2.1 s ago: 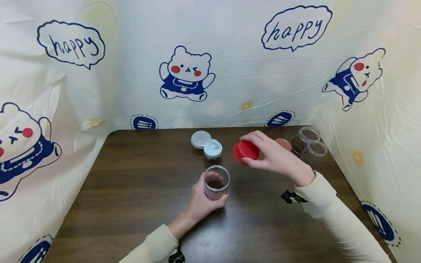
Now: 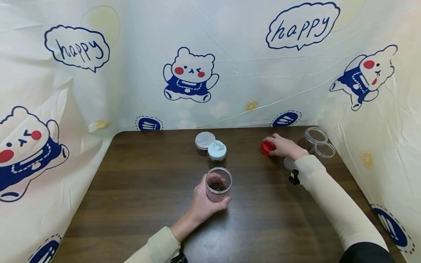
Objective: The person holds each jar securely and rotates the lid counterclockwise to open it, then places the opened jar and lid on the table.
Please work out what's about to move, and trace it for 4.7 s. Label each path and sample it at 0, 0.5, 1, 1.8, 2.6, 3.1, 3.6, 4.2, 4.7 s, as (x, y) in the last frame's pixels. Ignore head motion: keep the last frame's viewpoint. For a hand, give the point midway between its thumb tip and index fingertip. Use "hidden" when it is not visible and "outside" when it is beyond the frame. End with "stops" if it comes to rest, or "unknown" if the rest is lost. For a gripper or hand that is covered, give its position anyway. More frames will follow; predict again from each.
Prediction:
tall clear plastic jar: (218, 185) (219, 185) (219, 185) (222, 186) (225, 189) (224, 189) (224, 189) (234, 167) (250, 146)
left hand: (219, 189) (220, 189) (221, 189) (224, 191) (227, 192) (226, 193) (225, 193) (209, 183) (202, 178)
right hand: (260, 148) (260, 145) (252, 154) (232, 179) (223, 186) (221, 186) (221, 185) (234, 160) (249, 138)

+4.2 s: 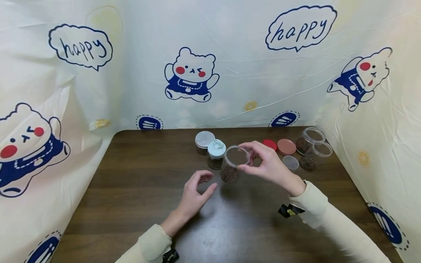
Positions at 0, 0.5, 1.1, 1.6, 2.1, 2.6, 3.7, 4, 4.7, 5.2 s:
tall clear plastic jar: (234, 164) (249, 145) (255, 142) stops
light blue lid with loop handle: (216, 148) (216, 148) (216, 148) (216, 148) (216, 148) (216, 148) (216, 148) (216, 148) (222, 153) (227, 160)
round glass jar: (216, 161) (216, 161) (216, 161) (216, 161) (216, 161) (216, 161) (216, 161) (216, 160) (220, 166) (220, 173)
left hand: (209, 181) (202, 176) (202, 177) (201, 179) (200, 178) (200, 178) (196, 177) (196, 178) (200, 180) (202, 182)
right hand: (234, 158) (248, 137) (253, 135) (254, 135) (257, 133) (242, 156) (214, 148) (209, 149) (214, 154) (219, 161)

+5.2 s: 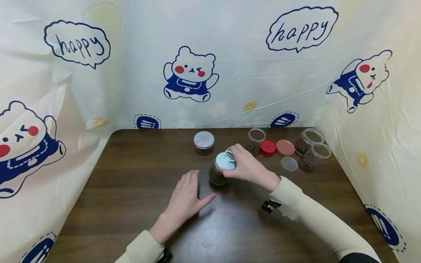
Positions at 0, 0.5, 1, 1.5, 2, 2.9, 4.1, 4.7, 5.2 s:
light blue lid with loop handle: (226, 161) (233, 167) (234, 169) (230, 173) (229, 173) (217, 173) (218, 173) (218, 175) (217, 172)
round glass jar: (220, 174) (222, 180) (220, 182) (222, 184) (220, 184) (216, 186) stops
left hand: (201, 183) (203, 185) (212, 182) (218, 181) (218, 182) (214, 179) (214, 180) (216, 182) (214, 179)
right hand: (218, 162) (224, 168) (226, 170) (222, 174) (221, 172) (215, 169) (207, 174) stops

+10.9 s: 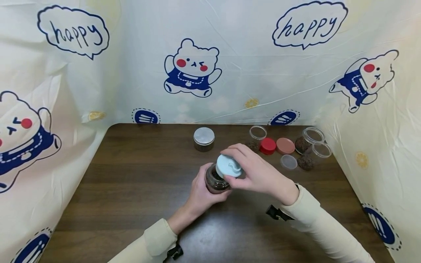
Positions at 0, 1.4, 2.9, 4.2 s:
light blue lid with loop handle: (228, 167) (270, 160) stops
left hand: (217, 178) (212, 178) (214, 180) (219, 187)
right hand: (218, 166) (265, 161) (263, 160) (216, 184)

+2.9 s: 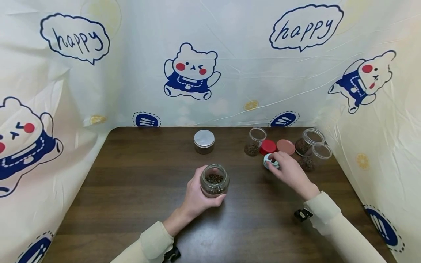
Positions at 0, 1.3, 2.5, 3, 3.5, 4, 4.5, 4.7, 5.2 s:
round glass jar: (214, 181) (220, 188) (234, 176) (251, 163) (253, 162) (254, 162) (258, 161) stops
left hand: (213, 182) (219, 188) (214, 182) (203, 175) (202, 175) (200, 179) (201, 179) (201, 179) (196, 178)
right hand: (263, 162) (215, 186) (229, 171) (247, 157) (250, 157) (250, 156) stops

